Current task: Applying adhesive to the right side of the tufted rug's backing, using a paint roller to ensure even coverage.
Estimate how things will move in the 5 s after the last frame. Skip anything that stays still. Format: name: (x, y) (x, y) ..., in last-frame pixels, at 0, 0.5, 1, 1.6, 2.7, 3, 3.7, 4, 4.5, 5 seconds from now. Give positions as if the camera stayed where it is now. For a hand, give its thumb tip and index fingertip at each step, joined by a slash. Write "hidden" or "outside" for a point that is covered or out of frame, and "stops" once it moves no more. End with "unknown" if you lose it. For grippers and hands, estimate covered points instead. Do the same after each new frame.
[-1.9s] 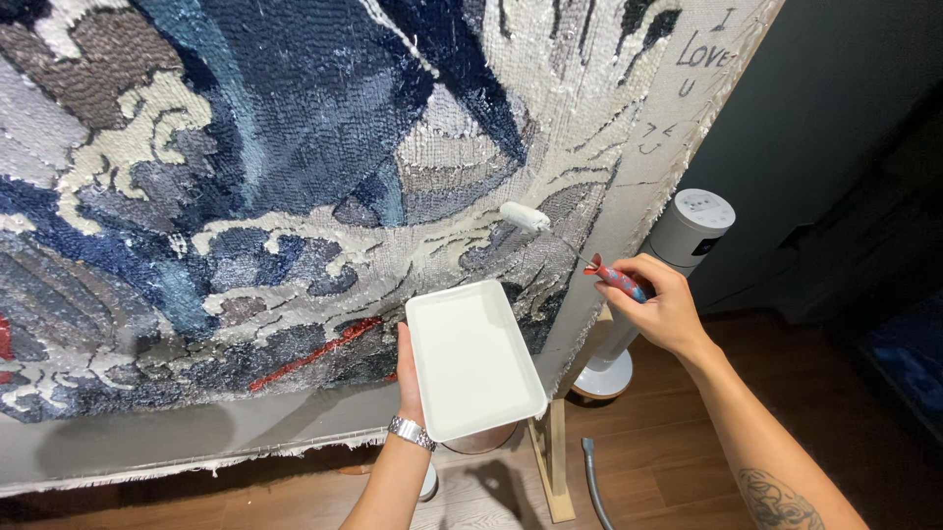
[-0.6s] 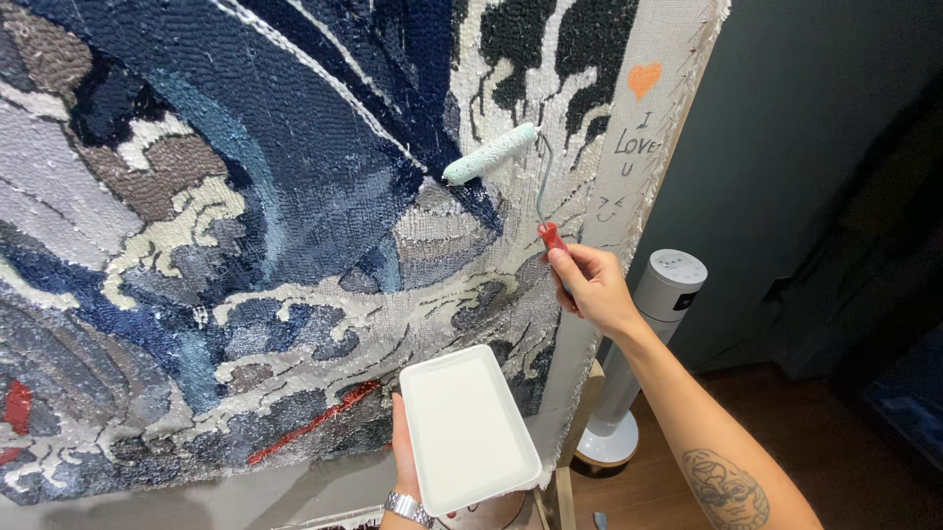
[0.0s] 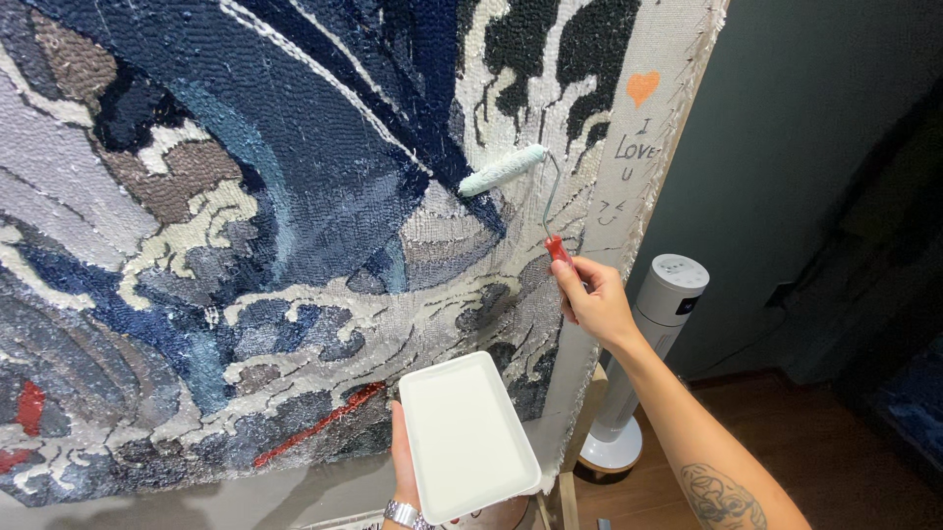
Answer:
small paint roller with red handle: (502, 169) (502, 171) (533, 185) (559, 174) (548, 229) (562, 172) (565, 157) (550, 222) (557, 121) (540, 218)
right hand: (558, 270)/(568, 297) (556, 273)/(550, 295) (570, 291)/(560, 311) (583, 281)/(570, 303) (569, 326)/(559, 351) (577, 280)/(565, 305) (577, 264)/(566, 290) (563, 320)/(553, 343) (575, 237)/(564, 264) (553, 314)/(544, 341)

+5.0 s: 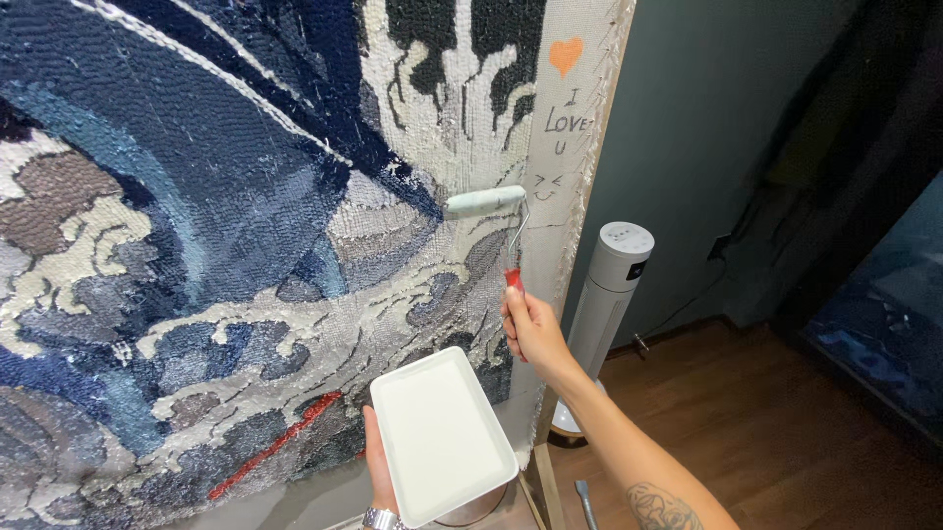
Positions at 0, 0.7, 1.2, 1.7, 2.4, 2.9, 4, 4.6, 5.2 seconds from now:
small paint roller with red handle: (486, 200) (484, 199) (468, 134) (462, 120) (456, 139) (448, 161) (452, 195) (435, 141) (465, 244)
white rectangular adhesive tray: (442, 436) (437, 433) (437, 420) (421, 414) (420, 428) (409, 437) (415, 447) (405, 455) (394, 461)
left hand: (366, 416)/(425, 397) (358, 415)/(421, 396) (355, 404)/(417, 379) (338, 400)/(402, 373) (339, 411)/(403, 390) (327, 417)/(395, 395) (334, 425)/(400, 404) (324, 437)/(390, 411) (313, 444)/(378, 418)
right hand: (510, 295)/(505, 322) (513, 294)/(519, 322) (501, 241)/(509, 270) (495, 230)/(505, 259) (495, 244)/(507, 271) (497, 258)/(511, 285) (505, 283)/(518, 306) (480, 246)/(492, 272) (487, 331)/(498, 356)

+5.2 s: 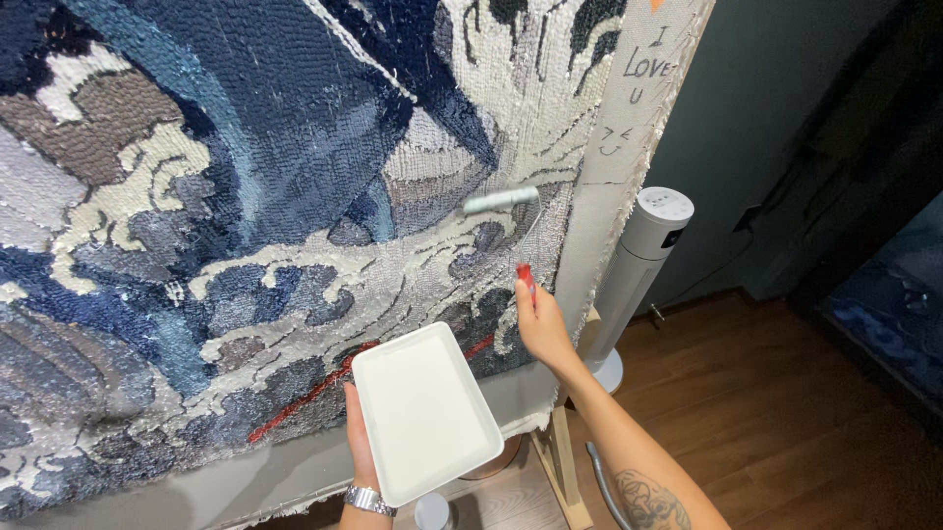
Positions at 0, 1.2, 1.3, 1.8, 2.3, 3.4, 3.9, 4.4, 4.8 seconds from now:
small paint roller with red handle: (501, 200) (490, 222) (494, 253) (479, 224) (491, 264) (476, 290) (440, 398) (431, 393) (426, 320)
white rectangular adhesive tray: (426, 412) (426, 415) (428, 415) (431, 415) (435, 416) (438, 409) (455, 410) (451, 407) (450, 397)
left hand: (348, 392)/(409, 371) (347, 396)/(407, 372) (347, 398)/(408, 374) (352, 397)/(413, 374) (355, 396)/(418, 376) (366, 388)/(414, 362) (373, 385)/(439, 358) (367, 384)/(426, 358) (367, 374)/(424, 345)
right hand: (520, 290)/(530, 315) (517, 305)/(525, 330) (525, 327)/(533, 352) (515, 305)/(528, 329) (534, 332)/(551, 353) (555, 346)/(583, 375) (540, 367)/(568, 368) (540, 369)/(547, 365) (542, 338)/(544, 329)

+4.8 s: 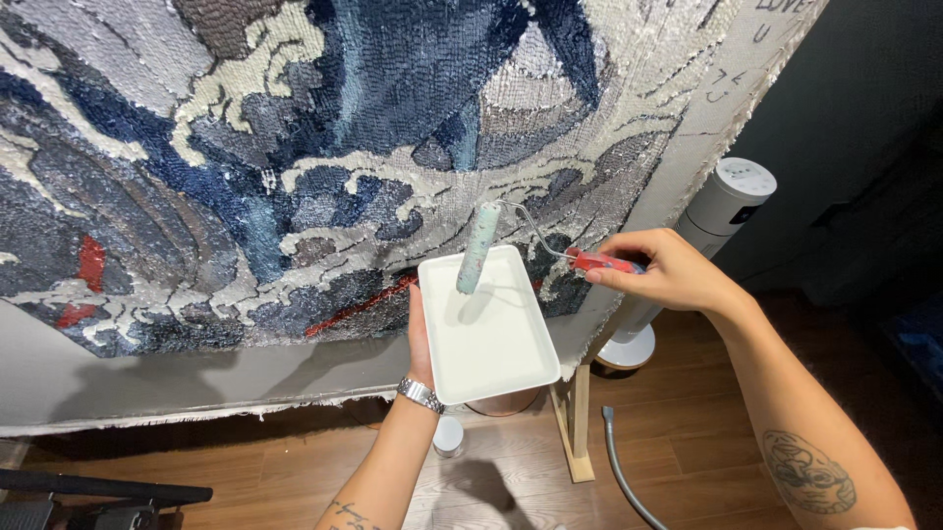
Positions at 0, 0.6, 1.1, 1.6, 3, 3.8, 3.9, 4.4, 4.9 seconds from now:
small paint roller with red handle: (479, 247) (473, 276) (468, 184) (490, 74) outside outside outside outside outside
white rectangular adhesive tray: (488, 325) (477, 309) (477, 294) (466, 298) (467, 305) (458, 307) stops
left hand: (416, 289)/(471, 273) (403, 273)/(458, 264) (409, 251)/(462, 234) (386, 269)/(455, 252) (387, 277)/(456, 265) (376, 283)/(447, 270) stops
right hand: (591, 284)/(593, 276) (598, 280)/(598, 261) (589, 230)/(596, 208) (589, 164)/(596, 148) (518, 116)/(540, 144) (487, 80)/(504, 125) (481, 77)/(503, 120) (470, 80)/(499, 117) (493, 106)/(518, 142)

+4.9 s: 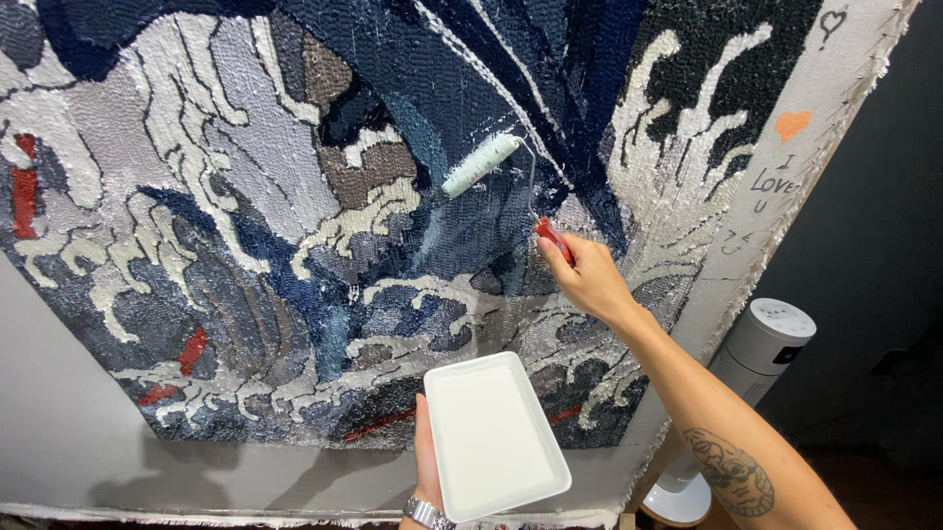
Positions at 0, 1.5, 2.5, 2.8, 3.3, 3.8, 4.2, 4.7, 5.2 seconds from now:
small paint roller with red handle: (480, 163) (473, 143) (470, 151) (456, 129) (480, 102) (471, 164) (471, 192) (465, 204) (469, 222)
white rectangular adhesive tray: (497, 436) (487, 436) (480, 440) (468, 443) (436, 454) (427, 460) (429, 469) (426, 477) (390, 450)
left hand: (418, 404)/(486, 394) (409, 408)/(476, 398) (403, 412)/(467, 399) (389, 417)/(457, 403) (357, 436)/(425, 420) (346, 447)/(412, 426) (348, 458)/(407, 433) (346, 473)/(404, 436) (311, 437)/(373, 419)
right hand: (542, 249)/(562, 278) (533, 235)/(551, 267) (526, 241)/(541, 271) (503, 227)/(520, 258) (493, 211)/(494, 244) (481, 258)/(482, 288) (481, 280)/(484, 310) (475, 287)/(478, 315) (470, 304)/(471, 334)

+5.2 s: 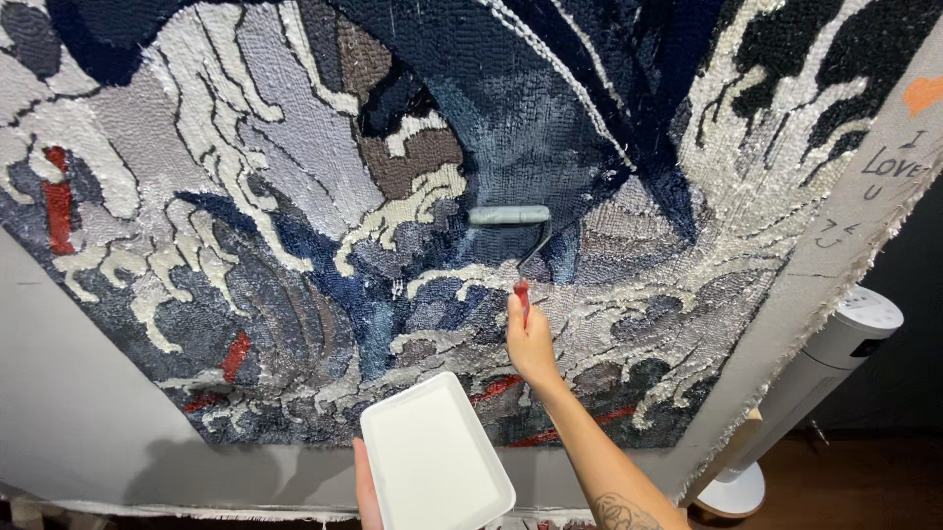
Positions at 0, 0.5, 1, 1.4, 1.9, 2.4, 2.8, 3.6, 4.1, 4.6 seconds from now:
small paint roller with red handle: (510, 215) (516, 197) (512, 166) (500, 167) (513, 211) (507, 212) (488, 195) (505, 235) (594, 249) (580, 218)
white rectangular adhesive tray: (436, 456) (423, 445) (447, 451) (440, 452) (453, 456) (464, 460) (470, 462) (468, 462) (467, 455) (447, 452)
left hand: (357, 444)/(418, 424) (350, 428)/(409, 414) (378, 421)/(441, 413) (368, 422)/(434, 412) (381, 424)/(448, 419) (390, 424)/(457, 418) (396, 424)/(463, 419) (394, 422)/(461, 416) (400, 416)/(466, 415) (378, 423)/(435, 413)
right hand: (512, 302)/(514, 334) (513, 291)/(508, 319) (532, 266)/(535, 296) (531, 261)/(539, 291) (547, 299)/(556, 328) (544, 300)/(555, 325) (528, 286)/(539, 310) (540, 319)/(549, 345) (605, 346)/(607, 376) (579, 306)/(571, 338)

